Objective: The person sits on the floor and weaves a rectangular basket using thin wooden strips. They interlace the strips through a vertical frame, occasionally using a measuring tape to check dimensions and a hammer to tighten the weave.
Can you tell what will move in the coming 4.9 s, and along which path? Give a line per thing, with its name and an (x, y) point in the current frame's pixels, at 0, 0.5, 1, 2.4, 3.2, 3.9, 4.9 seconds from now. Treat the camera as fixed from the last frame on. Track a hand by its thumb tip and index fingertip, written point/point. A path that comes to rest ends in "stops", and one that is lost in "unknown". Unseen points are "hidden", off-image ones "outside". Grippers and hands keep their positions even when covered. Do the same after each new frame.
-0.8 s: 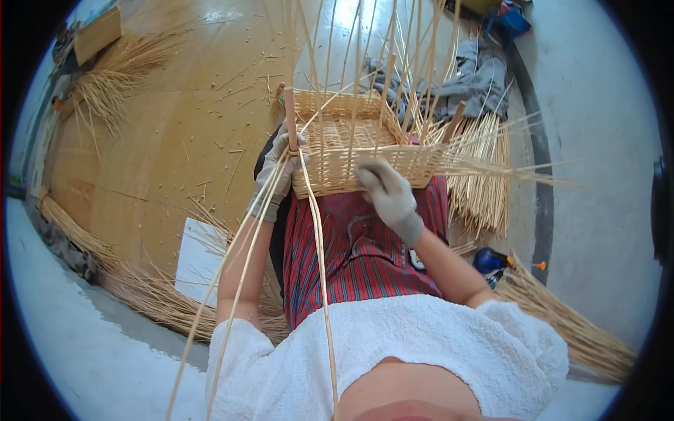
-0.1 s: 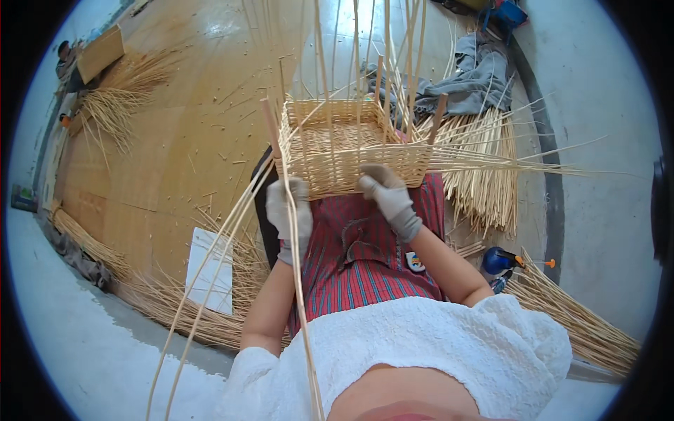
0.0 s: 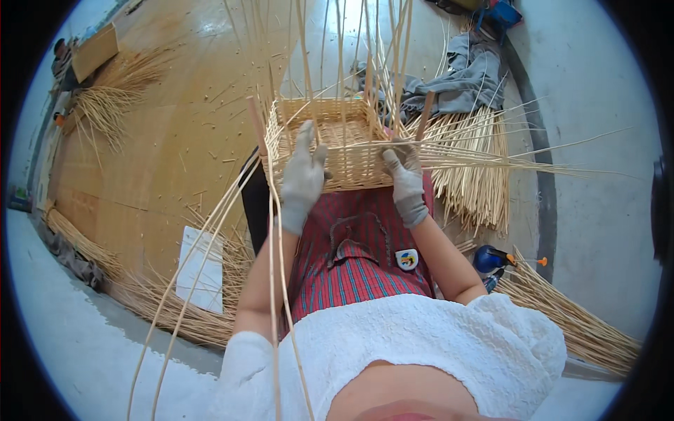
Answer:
left hand: (325, 149)/(319, 140) (323, 139)/(317, 136) (375, 133)/(367, 128) (299, 144)/(298, 128) (344, 166)/(356, 134) (415, 151)/(411, 115) (304, 185)/(303, 180)
right hand: (386, 152)/(391, 142) (410, 148)/(407, 140) (426, 98)/(435, 78) (356, 125)/(358, 115) (380, 97)/(380, 71) (470, 127)/(468, 109) (415, 124)/(420, 115)

